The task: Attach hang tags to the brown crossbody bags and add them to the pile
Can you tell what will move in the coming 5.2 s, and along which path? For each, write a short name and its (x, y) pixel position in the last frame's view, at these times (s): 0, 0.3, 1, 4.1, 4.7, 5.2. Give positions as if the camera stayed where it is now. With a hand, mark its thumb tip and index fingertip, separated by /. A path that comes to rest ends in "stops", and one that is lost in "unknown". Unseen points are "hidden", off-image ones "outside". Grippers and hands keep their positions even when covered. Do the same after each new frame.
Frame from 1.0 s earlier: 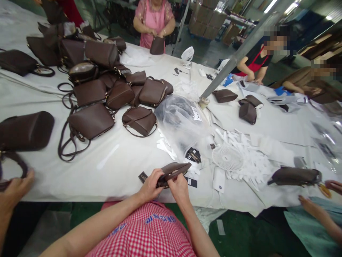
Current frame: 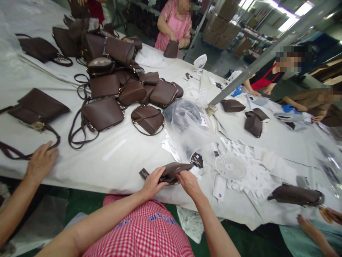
brown crossbody bag: (175, 171) (173, 173) (170, 166) (231, 122) stops
brown crossbody bag: (148, 119) (148, 119) (148, 119) (157, 121) (164, 159) (162, 161)
left hand: (166, 183)/(167, 168) (164, 183)/(165, 169) (158, 179)/(161, 164) (158, 127)/(159, 130) (154, 150)/(153, 155) (133, 153)/(135, 141)
right hand: (177, 173)/(174, 175) (167, 178)/(166, 184) (163, 172)/(161, 177) (178, 161)/(181, 149) (176, 164)/(173, 158) (175, 166)/(173, 163)

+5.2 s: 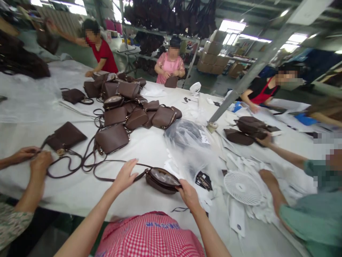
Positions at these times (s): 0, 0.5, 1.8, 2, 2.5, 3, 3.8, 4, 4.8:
black hang tag: hidden (200, 177) hidden hidden (159, 181) (160, 178) hidden hidden hidden
left hand: (135, 173)/(136, 161) (138, 187)/(142, 182) (173, 206)/(173, 211) (158, 199)/(157, 207) (141, 179)/(146, 169) unknown
right hand: (177, 187)/(175, 184) (206, 184)/(204, 178) (173, 208)/(170, 188) (160, 198)/(157, 198) (152, 169)/(155, 172) (147, 167)/(150, 170) (145, 170)/(149, 171) (146, 170)/(148, 171) (141, 172)/(139, 174)

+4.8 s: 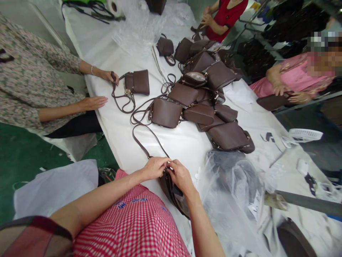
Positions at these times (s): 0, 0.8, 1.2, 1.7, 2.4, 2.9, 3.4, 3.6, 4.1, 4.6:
brown crossbody bag: (174, 191) (176, 191) (175, 192) (176, 193) (177, 192) (172, 192) (173, 198) (173, 198) (169, 197) (167, 196)
black hang tag: hidden hidden hidden hidden (179, 166) (166, 162) (163, 163) (163, 167) stops
left hand: (163, 167)/(172, 162) (167, 168)/(167, 166) (165, 169)/(166, 167) (164, 172)/(166, 170) (162, 166)/(161, 164) (159, 164)/(158, 162) (158, 165)/(158, 163) (156, 165)/(156, 163) (159, 168)/(162, 167) (157, 168)/(164, 161)
right hand: (171, 170)/(167, 168) (170, 167)/(167, 169) (170, 167)/(167, 169) (170, 167)/(168, 169) (177, 169)/(173, 169) (172, 166)/(168, 166) (170, 169)/(168, 167) (168, 171)/(166, 171) (163, 173)/(161, 171) (159, 173)/(158, 176)

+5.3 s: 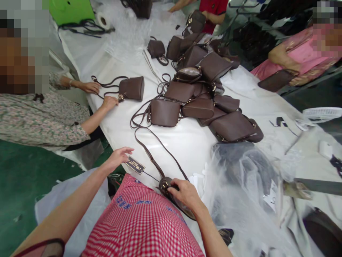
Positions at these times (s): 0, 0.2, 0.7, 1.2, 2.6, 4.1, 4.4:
brown crossbody bag: (176, 197) (175, 199) (172, 194) (184, 223) (182, 212) (182, 190) (184, 194)
black hang tag: (135, 166) (150, 187) stops
left hand: (128, 161)/(135, 153) (140, 169)/(140, 168) (170, 151)/(169, 149) (190, 188)/(194, 192) (199, 160)/(195, 160) (166, 126)/(166, 131) (200, 159)/(195, 163)
right hand: (170, 189)/(170, 188) (169, 190)/(170, 188) (173, 190)/(172, 187) (192, 208)/(191, 184) (185, 180)/(193, 165) (198, 192)/(192, 183) (202, 187)/(198, 185)

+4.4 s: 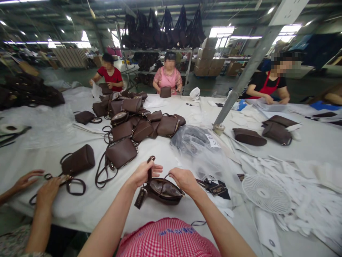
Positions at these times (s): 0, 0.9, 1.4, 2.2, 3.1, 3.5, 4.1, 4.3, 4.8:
brown crossbody bag: (165, 191) (163, 193) (165, 192) (169, 193) (170, 189) (171, 189) (170, 187) stops
black hang tag: (140, 198) (140, 198) (140, 198) (140, 199) (151, 194) (152, 194) (153, 190) stops
left hand: (153, 161)/(154, 166) (155, 162)/(155, 170) (158, 162)/(159, 163) (168, 181)/(163, 184) (164, 177)/(158, 181) (166, 178)/(160, 182) (164, 176)/(160, 180) (163, 178)/(159, 182) (161, 174)/(157, 179)
right hand: (171, 176)/(171, 177) (161, 179)/(160, 179) (170, 175)/(172, 177) (174, 177)/(169, 160) (232, 209)/(227, 209) (187, 196)/(183, 193) (188, 183)/(186, 183) (188, 183)/(185, 184) (186, 176)/(187, 182)

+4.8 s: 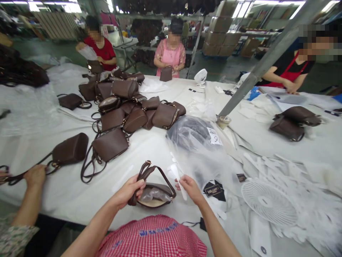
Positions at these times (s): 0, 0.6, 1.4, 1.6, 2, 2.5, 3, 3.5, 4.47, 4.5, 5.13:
brown crossbody bag: (154, 196) (150, 200) (147, 203) (146, 205) (144, 211) (144, 213) (143, 214) (145, 214) stops
white paper strip: (180, 181) (153, 186) (151, 195) (150, 196) (148, 199) (148, 202) (148, 204) (148, 204) (146, 199) (147, 199) (149, 200)
left hand: (146, 181)/(142, 184) (149, 183)/(147, 186) (149, 191)/(148, 193) (147, 191)/(146, 196) (144, 197)/(147, 198) (146, 199)/(146, 200) (140, 197)/(144, 199) (144, 197)/(145, 199) (146, 194)/(147, 200) (146, 193)/(147, 200) (148, 191)/(145, 198)
right hand: (178, 178)/(179, 184) (158, 194)/(161, 198) (150, 194)/(155, 199) (149, 196)/(154, 200) (145, 198)/(149, 200) (145, 199)/(147, 201) (146, 200)/(149, 201) (147, 200)/(150, 201) (150, 199)/(146, 192) (150, 199)/(145, 192) (156, 199)/(152, 198)

